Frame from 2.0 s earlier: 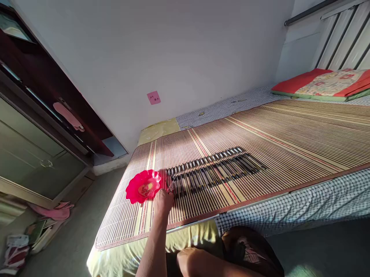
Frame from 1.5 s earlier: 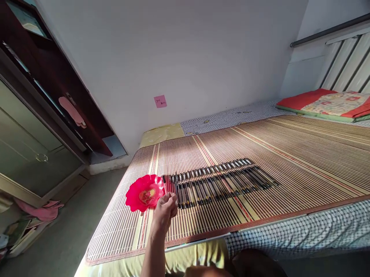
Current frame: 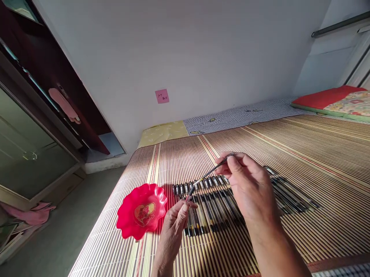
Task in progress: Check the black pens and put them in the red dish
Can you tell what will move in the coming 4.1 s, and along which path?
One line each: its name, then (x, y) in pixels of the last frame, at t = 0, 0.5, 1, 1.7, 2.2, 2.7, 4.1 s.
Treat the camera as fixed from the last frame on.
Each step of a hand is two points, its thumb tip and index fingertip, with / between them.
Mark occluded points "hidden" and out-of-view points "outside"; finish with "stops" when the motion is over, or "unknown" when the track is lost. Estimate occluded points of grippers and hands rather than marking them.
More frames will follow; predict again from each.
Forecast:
black pen with clear barrel: (188, 199) (188, 202) (192, 199) (197, 206) (199, 209) (197, 209) (200, 206)
black pen refill with metal tip: (213, 169) (213, 173) (194, 185) hidden hidden hidden hidden
left hand: (187, 203)/(195, 210) (187, 205)/(194, 207) (190, 204)/(201, 209) (195, 208)/(204, 210) (199, 211)/(206, 215) (199, 210)/(205, 215) (204, 208)/(209, 216)
right hand: (228, 156)/(222, 157) (229, 157)/(222, 157) (195, 180)/(188, 180) (198, 180)/(196, 184) (196, 180)/(198, 184) (199, 177)/(196, 184) (198, 174)/(197, 181)

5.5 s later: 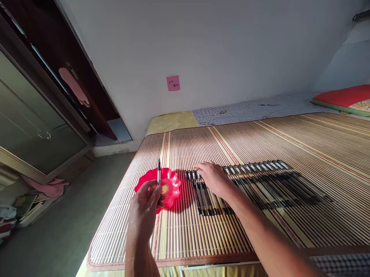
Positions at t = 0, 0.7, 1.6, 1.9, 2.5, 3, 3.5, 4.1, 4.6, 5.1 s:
black pen with clear barrel: hidden (160, 183) (199, 186) (202, 185) (200, 187) (156, 186) (165, 189) (168, 190) stops
clear and black pen cap: (186, 175) (180, 170) (219, 162) (218, 165) (207, 173) (157, 172) (168, 181) (171, 179) stops
right hand: (198, 171)/(191, 169) (183, 173)/(178, 171) (218, 162)/(218, 158) (216, 165)/(215, 161) (203, 175)/(203, 171) (207, 174)/(205, 172) (213, 174)/(210, 174) (213, 186)/(207, 188) (214, 185)/(209, 189) (214, 185)/(212, 191)

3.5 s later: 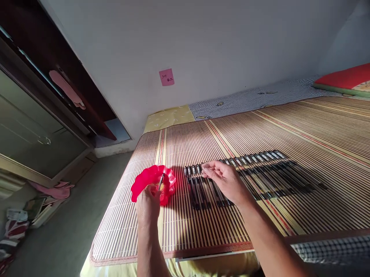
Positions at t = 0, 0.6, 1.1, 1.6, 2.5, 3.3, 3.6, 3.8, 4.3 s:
black pen with clear barrel: hidden (195, 191) (195, 191) (195, 191) (196, 189) (203, 179) (206, 179) stops
black pen refill with metal tip: hidden hidden hidden hidden (197, 179) (239, 155) stops
left hand: (157, 190)/(157, 187) (190, 193)/(192, 184) (187, 193)/(186, 186) (188, 196)/(185, 188) (195, 192)/(191, 197) (203, 185)/(207, 187) stops
right hand: (204, 169)/(202, 169) (206, 181)/(201, 183) (207, 180)/(203, 184) (207, 180)/(205, 186) (201, 171)/(199, 176) (260, 141)/(255, 145) (263, 140)/(257, 144) (257, 142)/(251, 144) (258, 143)/(251, 145)

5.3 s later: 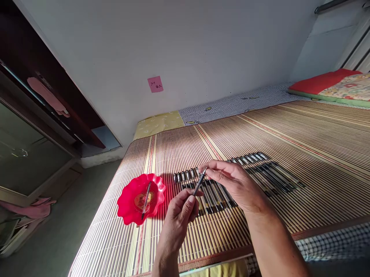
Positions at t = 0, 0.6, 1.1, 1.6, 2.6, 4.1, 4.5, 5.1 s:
black pen with clear barrel: (195, 193) (198, 195) (199, 195) (199, 195) (181, 189) (152, 192) (167, 194) (173, 194)
clear and black pen cap: (176, 178) (176, 178) (176, 178) (176, 178) (176, 178) (174, 174) (192, 174) (195, 176)
left hand: (195, 194)/(203, 196) (198, 196)/(206, 198) (199, 197)/(206, 201) (201, 198)/(208, 203) (183, 195)/(181, 199) (153, 195)/(154, 191) (166, 198)/(169, 194) (170, 198)/(174, 195)
right hand: (205, 170)/(199, 171) (203, 169)/(201, 171) (204, 168)/(201, 171) (204, 169)/(199, 172) (194, 170)/(189, 173) (179, 175)/(178, 176) (195, 177)/(196, 177) (202, 175)/(200, 177)

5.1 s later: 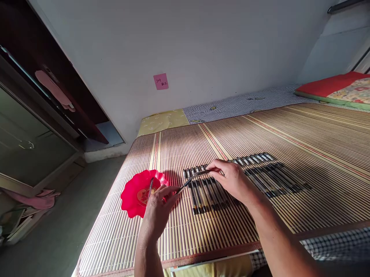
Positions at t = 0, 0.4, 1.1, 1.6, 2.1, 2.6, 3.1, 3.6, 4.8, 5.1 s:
black pen with clear barrel: (180, 189) (183, 190) (186, 197) (148, 191) (152, 186) (153, 187) (154, 192) stops
black pen with clear barrel: (194, 199) (194, 199) (194, 199) (194, 199) (194, 199) (194, 199) (194, 199) (182, 193) (200, 196) (199, 199)
black pen refill with metal tip: hidden hidden hidden hidden hidden hidden hidden hidden (201, 182) (213, 173)
clear and black pen cap: (203, 172) (196, 179) (190, 178) (151, 183) (154, 179) (155, 180) stops
left hand: (178, 193)/(181, 190) (180, 193)/(185, 191) (187, 197)/(185, 199) (148, 195)/(148, 197) (150, 191)/(148, 189) (152, 187)/(151, 186) (189, 195)/(187, 186) (179, 201)/(180, 194) (199, 189)/(198, 187) (197, 187)/(195, 188)
right hand: (210, 172)/(208, 173) (202, 176)/(199, 176) (200, 172)/(197, 166) (205, 171)/(202, 169) (211, 167)/(207, 166) (211, 167)/(208, 166) (212, 165)/(210, 165) (211, 166)/(209, 166) (205, 172)/(201, 171) (223, 157)/(222, 158)

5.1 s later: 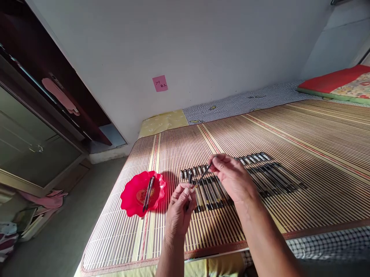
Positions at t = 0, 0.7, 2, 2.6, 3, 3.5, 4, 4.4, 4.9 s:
black pen with clear barrel: (188, 199) (192, 195) (196, 194) (201, 194) (204, 196) (205, 195) (206, 196) (200, 194) (208, 198)
black pen refill with metal tip: (203, 175) (216, 161) (200, 181) hidden hidden hidden hidden hidden hidden
left hand: (189, 188)/(188, 189) (193, 190)/(192, 191) (196, 192)/(197, 193) (203, 192)/(204, 193) (207, 194)/(204, 197) (208, 193)/(207, 197) (207, 192)/(211, 196) (205, 190)/(200, 192) (210, 190)/(216, 199)
right hand: (212, 159)/(212, 160) (228, 151)/(227, 152) (206, 168)/(197, 169) (206, 171)/(200, 173) (205, 171)/(202, 173) (209, 166)/(202, 172) (207, 170)/(202, 175) (199, 170)/(201, 177) (204, 168)/(203, 176)

